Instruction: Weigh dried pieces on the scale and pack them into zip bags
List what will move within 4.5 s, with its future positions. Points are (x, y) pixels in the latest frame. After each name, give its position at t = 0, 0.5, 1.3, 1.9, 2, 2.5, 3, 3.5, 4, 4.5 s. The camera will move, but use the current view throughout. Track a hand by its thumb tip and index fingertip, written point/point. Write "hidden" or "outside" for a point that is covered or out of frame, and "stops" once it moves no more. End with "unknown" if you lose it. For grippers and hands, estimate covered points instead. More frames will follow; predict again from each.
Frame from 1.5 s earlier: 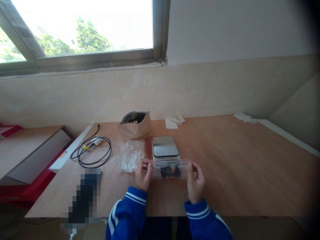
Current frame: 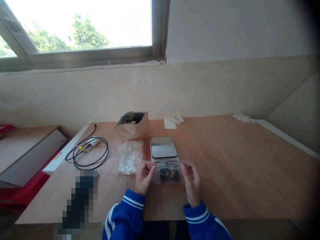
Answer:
right hand: (183, 167)/(183, 164) (181, 166)/(179, 163) (183, 167)/(179, 164) (181, 167)/(178, 164) (181, 167)/(178, 164) (180, 167)/(179, 165) (178, 168)/(177, 164) (176, 169)/(175, 169) (176, 170)/(173, 169) (174, 171)/(172, 170)

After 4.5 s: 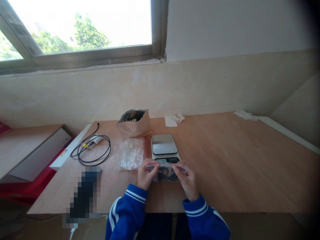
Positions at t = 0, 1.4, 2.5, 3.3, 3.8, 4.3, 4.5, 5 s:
clear zip bag filled with dark dried pieces: (166, 173) (166, 176) (167, 178) (167, 177) (168, 177) (170, 178) (192, 163) (200, 158)
left hand: (159, 165)/(159, 164) (164, 171)/(164, 168) (166, 170)/(166, 169) (164, 166)/(163, 167) (157, 162)/(162, 164) unknown
right hand: (174, 167)/(172, 166) (171, 171)/(170, 168) (170, 171)/(169, 169) (170, 166)/(169, 170) (188, 158)/(169, 165) (193, 153)/(179, 163) (209, 143)/(199, 149) (195, 156)/(201, 149)

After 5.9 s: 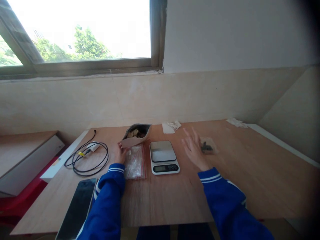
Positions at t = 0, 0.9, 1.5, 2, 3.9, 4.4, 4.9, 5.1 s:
brown paper pouch with red label: (135, 136) (139, 146) (139, 146) hidden (138, 144) (141, 148) stops
handful of tan dried slices: hidden hidden (145, 154) (151, 147) hidden (167, 153) stops
right hand: (183, 142)/(184, 131) (138, 156)/(139, 151) (147, 155)/(142, 149) (156, 151)/(153, 145) (148, 153)/(142, 151) (146, 157)/(143, 149) (145, 159)/(142, 150) (144, 159)/(143, 153)

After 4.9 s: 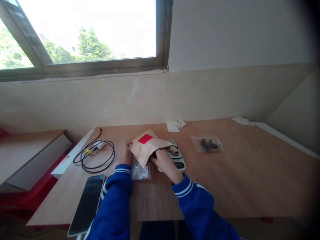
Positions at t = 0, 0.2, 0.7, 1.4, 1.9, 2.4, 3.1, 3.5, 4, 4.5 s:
brown paper pouch with red label: (146, 145) (146, 146) (145, 142) (144, 141) (144, 141) (145, 143) (145, 144) (145, 144) (143, 141) (137, 131)
dark reddish-brown dried piece: hidden hidden hidden hidden hidden hidden hidden hidden (158, 143) (179, 137)
right hand: (151, 156)/(148, 148) (150, 156)/(149, 150) (169, 154)/(168, 150) (172, 148)/(167, 142) (153, 146)/(147, 147) (148, 151)/(142, 144) (148, 153)/(140, 147) (150, 150)/(142, 147) (163, 146)/(157, 139) (187, 138)/(183, 139)

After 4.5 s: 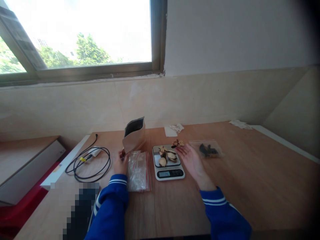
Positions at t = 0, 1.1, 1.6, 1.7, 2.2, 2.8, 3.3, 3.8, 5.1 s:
brown paper pouch with red label: (134, 137) (134, 136) (134, 136) (134, 136) (134, 136) (137, 139) (143, 147) stops
round pale dried slice with dark tip: (163, 161) (168, 166) (193, 169) (193, 168) (194, 165) stops
dark reddish-brown dried piece: (177, 143) hidden hidden hidden (160, 162) stops
right hand: (185, 144)/(182, 145) (168, 170)/(167, 164) (191, 160)/(189, 155) (186, 159)/(183, 155) (162, 161)/(159, 161) (163, 139)/(154, 135) (151, 152)/(145, 150) (144, 153)/(141, 150) (155, 157)/(154, 152)

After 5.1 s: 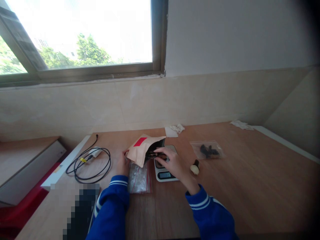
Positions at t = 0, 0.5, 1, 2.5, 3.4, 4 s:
brown paper pouch with red label: (143, 148) (140, 140) (137, 137) (136, 136) stops
small tan and dark dried slice: (153, 155) (168, 144) (179, 143) (173, 148) stops
narrow dark dried piece: hidden hidden hidden (188, 154) (187, 161) (190, 162)
left hand: (130, 158)/(129, 151) (129, 156)/(126, 151) (130, 154)/(126, 152) (129, 154)/(125, 151) (126, 155)/(120, 151) (138, 172)/(142, 165)
right hand: (156, 158)/(154, 153) (172, 148)/(174, 145) (181, 146)/(182, 145) (192, 155)/(189, 155) (188, 163)/(186, 159) (191, 162)/(189, 162)

